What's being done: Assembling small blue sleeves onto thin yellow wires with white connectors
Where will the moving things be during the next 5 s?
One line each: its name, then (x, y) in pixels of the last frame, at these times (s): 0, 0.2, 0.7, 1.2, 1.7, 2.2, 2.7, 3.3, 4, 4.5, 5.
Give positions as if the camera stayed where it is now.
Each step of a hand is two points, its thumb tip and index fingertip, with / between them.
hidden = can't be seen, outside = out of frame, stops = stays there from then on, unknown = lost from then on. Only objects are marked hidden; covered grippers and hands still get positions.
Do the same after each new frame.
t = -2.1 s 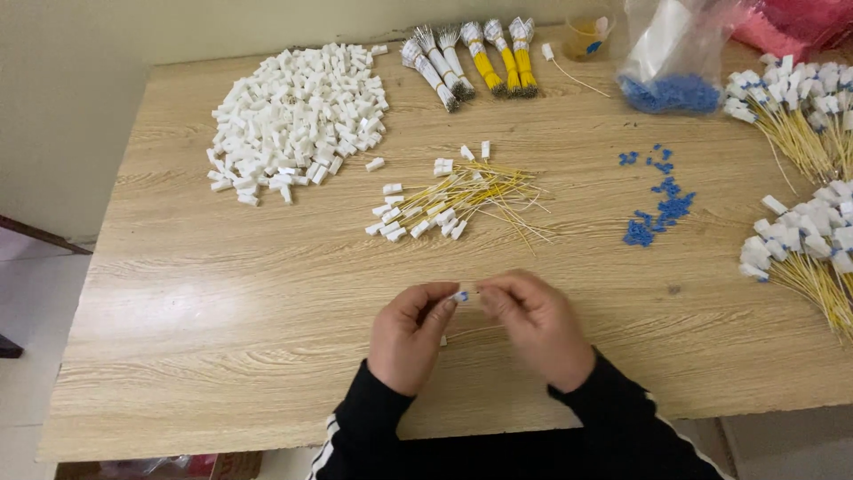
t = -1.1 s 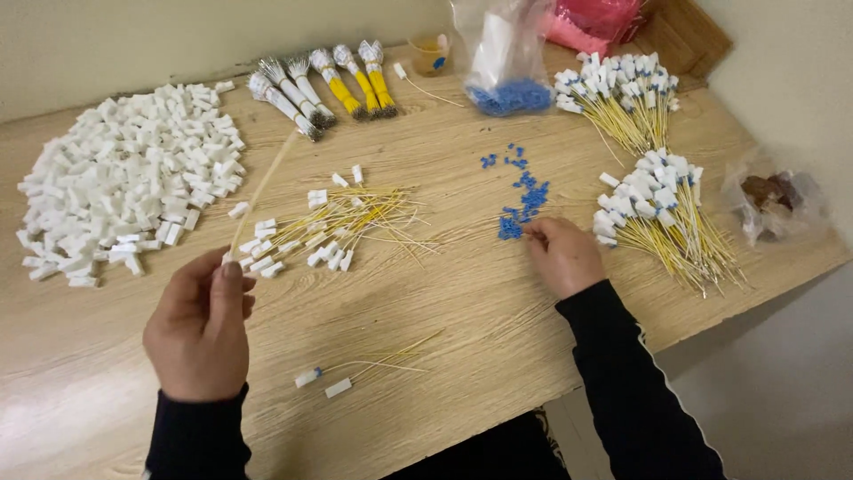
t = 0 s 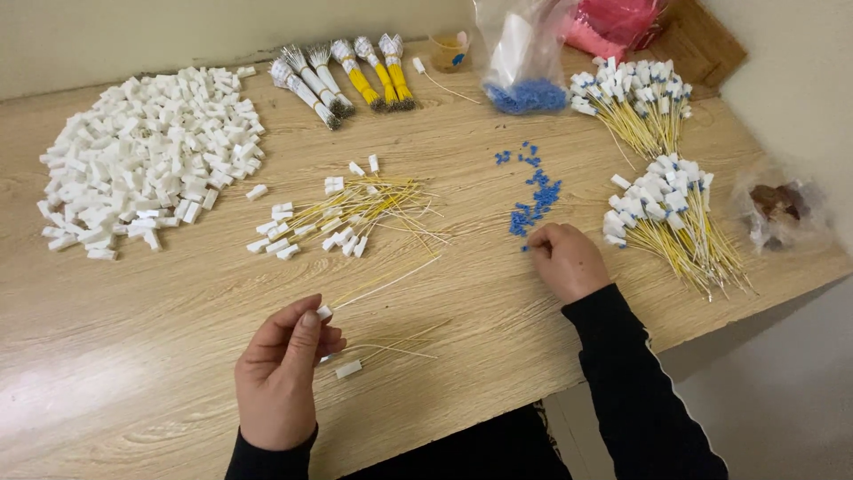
white connector with thin wires: (325, 312) (326, 309) (357, 300) (371, 317) (371, 317) (364, 316) (318, 343) stops
white connector with thin wires: hidden hidden hidden hidden hidden hidden hidden (276, 251) (283, 280) (345, 315) (348, 317)
small blue sleeve: (525, 248) (525, 248) (490, 263) (441, 283) (367, 314) (362, 318) hidden hidden hidden hidden hidden
left hand: (312, 319)/(317, 301) (316, 318)/(317, 296) (349, 317)/(347, 298) (373, 335)/(367, 314) (364, 335)/(365, 317) (357, 329)/(357, 315) (292, 272)/(281, 256) (279, 264)/(270, 259) (285, 286)/(273, 280) (340, 332)/(344, 310) (341, 335)/(347, 314)
right hand: (545, 249)/(533, 245) (534, 255)/(531, 244) (460, 285)/(462, 282) (374, 314)/(367, 309) (374, 324)/(363, 312) (373, 332)/(359, 318) (548, 258)/(548, 241) (527, 243)/(532, 232) (460, 261)/(467, 254) (349, 316)/(358, 310) (357, 318)/(343, 314)

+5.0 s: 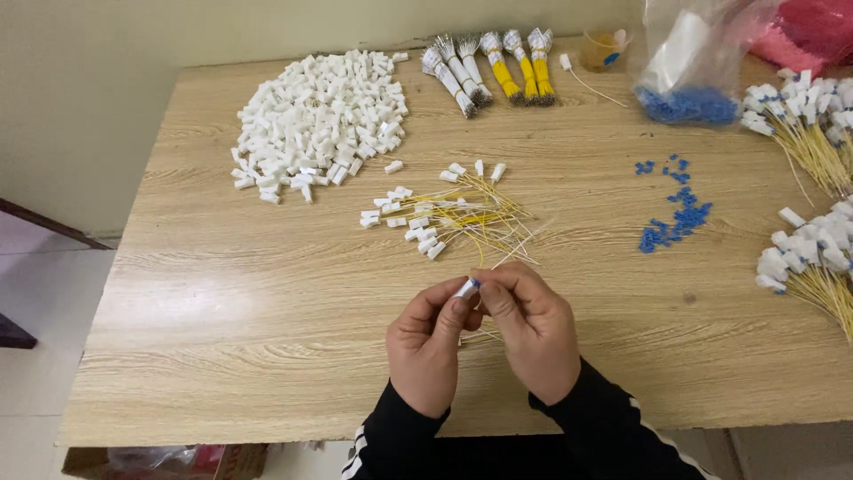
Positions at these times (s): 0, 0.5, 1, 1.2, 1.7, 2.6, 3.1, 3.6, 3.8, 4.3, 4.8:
white connector with thin wires: (468, 288) (458, 289) (408, 323) stops
white connector with thin wires: hidden hidden hidden hidden (372, 225) (400, 271) (463, 284) (468, 283) (481, 286) stops
left hand: (462, 302)/(468, 284) (454, 298)/(459, 285) (390, 280)/(385, 264) (399, 242)/(388, 220) (374, 231)/(368, 215) (402, 283)/(396, 265) (460, 294)/(460, 275) (467, 293)/(464, 276) (473, 296)/(471, 280) (485, 302)/(481, 289) (482, 306)/(478, 292)
right hand: (486, 288)/(471, 282) (474, 305)/(461, 284) (555, 281)/(553, 252) (630, 268)/(635, 243) (676, 271)/(678, 255) (639, 260)/(641, 260) (504, 289)/(494, 278) (505, 283)/(497, 271) (501, 291)/(501, 275) (501, 288)/(499, 275) (493, 295)/(490, 286)

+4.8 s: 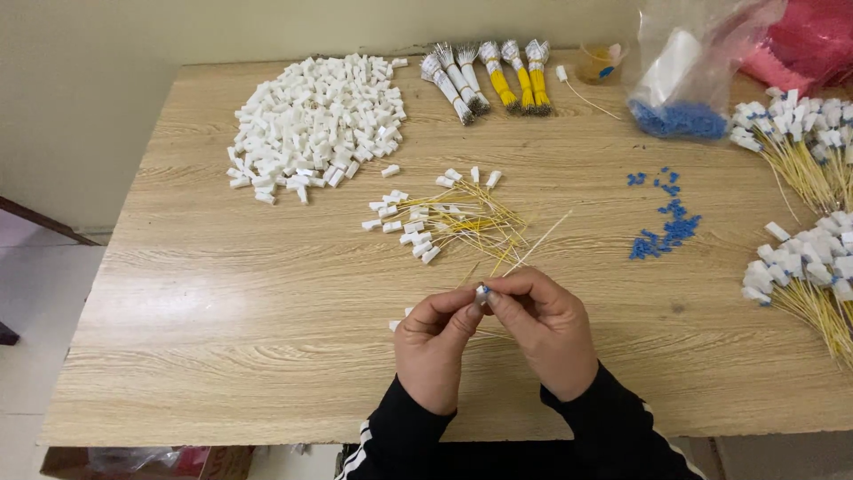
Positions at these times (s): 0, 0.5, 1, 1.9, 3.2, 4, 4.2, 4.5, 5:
white connector with thin wires: (481, 293) (476, 291) (438, 304) (422, 295) stops
white connector with thin wires: hidden hidden hidden (340, 223) (478, 294) (475, 294) (455, 300) (427, 323) (427, 323)
small blue sleeve: (486, 289) (480, 287) (461, 291) (434, 298) stops
small blue sleeve: hidden hidden hidden hidden hidden (480, 293) (464, 302) hidden hidden
left hand: (479, 309)/(475, 295) (473, 306)/(467, 296) (440, 299)/(442, 297) (354, 226)/(350, 220) (483, 310)/(482, 293) (475, 305)/(476, 295) (455, 307)/(455, 301) (388, 260)/(375, 245) (374, 233)/(364, 229)
right hand: (490, 299)/(487, 290) (487, 303)/(479, 286) (536, 304)/(538, 274) (644, 270)/(635, 257) (495, 292)/(490, 289) (492, 308)/(480, 292) (523, 292)/(512, 280) (648, 266)/(657, 262) (647, 259)/(649, 262)

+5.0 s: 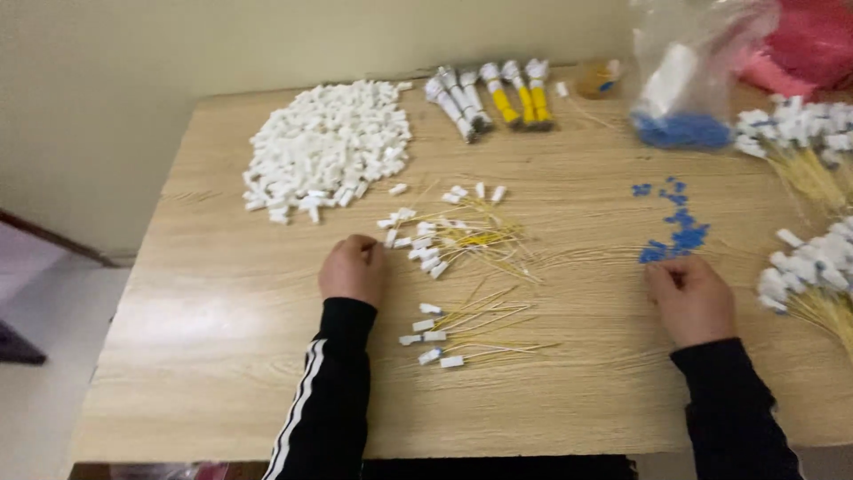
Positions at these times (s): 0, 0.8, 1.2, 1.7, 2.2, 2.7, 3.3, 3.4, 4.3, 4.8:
white connector with thin wires: (391, 239) (389, 254) (470, 296) (490, 311) (493, 311) (494, 307) (451, 316) (451, 329) stops
white connector with thin wires: hidden hidden hidden hidden hidden hidden hidden hidden (350, 242) (452, 293)
small blue sleeve: hidden (515, 282) (506, 302) (506, 299) (501, 301) (499, 302) hidden hidden hidden hidden
left hand: (382, 249)/(372, 245) (406, 264)/(389, 249) (475, 305)/(473, 293) (497, 326)/(494, 308) (496, 330)/(492, 309) (496, 327)/(493, 306) (453, 317)/(453, 303) (425, 292)/(424, 281) (359, 250)/(357, 234) (455, 306)/(459, 288)
right hand: (653, 267)/(656, 270) (525, 282)/(512, 271) (511, 309)/(506, 292) (511, 309)/(508, 297) (509, 312)/(501, 299) (508, 317)/(498, 298) (576, 306)/(574, 277) (604, 301)/(604, 273) (652, 272)/(643, 262) (622, 275)/(617, 266)

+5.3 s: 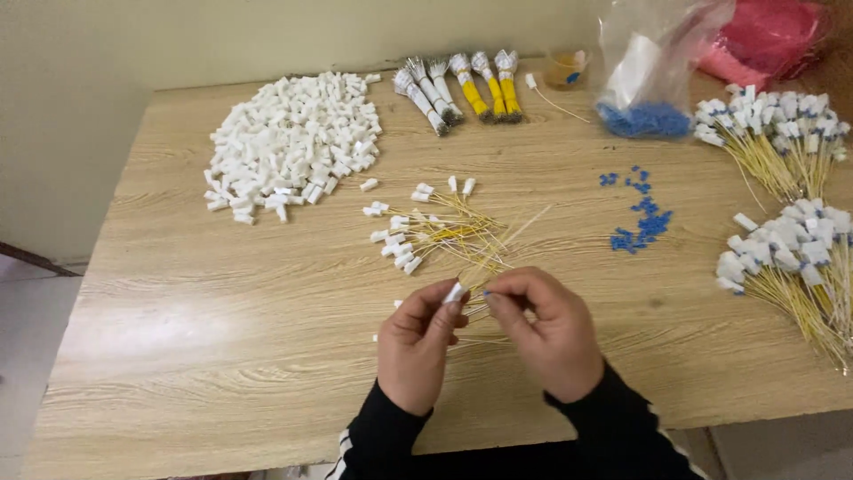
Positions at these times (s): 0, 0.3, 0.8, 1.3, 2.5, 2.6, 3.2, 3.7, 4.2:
white connector with thin wires: (454, 293) (464, 303) (466, 304) (457, 306) (414, 312) stops
white connector with thin wires: hidden hidden hidden hidden (341, 240) (336, 227) (397, 260) (456, 289) (459, 294)
small blue sleeve: (485, 293) (472, 292) (472, 296) (462, 302) hidden hidden hidden hidden hidden
left hand: (456, 307)/(455, 288) (466, 316)/(468, 295) (464, 316)/(469, 297) (455, 317)/(456, 299) (358, 240)/(352, 224) (348, 233)/(341, 219) (399, 274)/(400, 253) (458, 300)/(459, 280) (461, 304)/(461, 285)
right hand: (496, 297)/(495, 292) (478, 299)/(477, 292) (478, 306)/(475, 300) (474, 314)/(462, 304) (627, 262)/(622, 243) (623, 261)/(617, 243) (601, 256)/(604, 256) (493, 301)/(489, 279) (500, 303)/(503, 297)

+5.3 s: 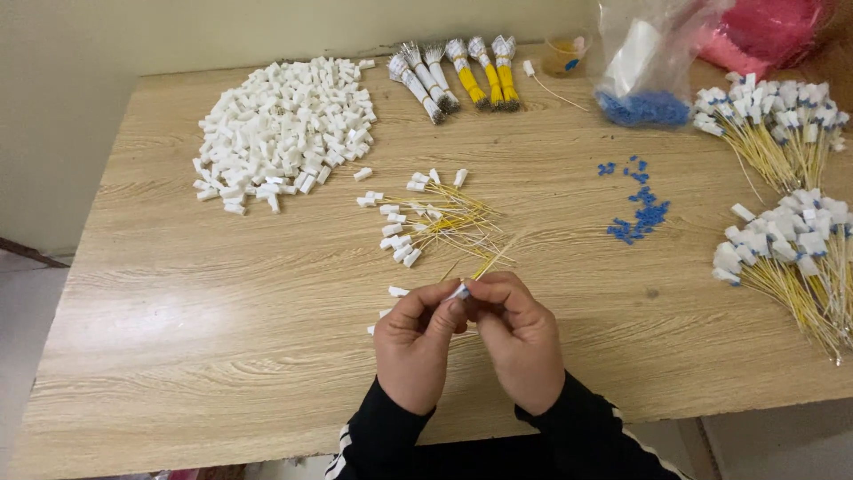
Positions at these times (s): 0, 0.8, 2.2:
white connector with thin wires: (460, 292) (417, 311) hidden
white connector with thin wires: (365, 201) (365, 201) (430, 282)
left hand: (459, 305)/(459, 288) (363, 217)/(364, 192) (430, 294)/(432, 279)
right hand: (474, 309)/(467, 294) (631, 273)/(634, 251) (598, 260)/(597, 262)

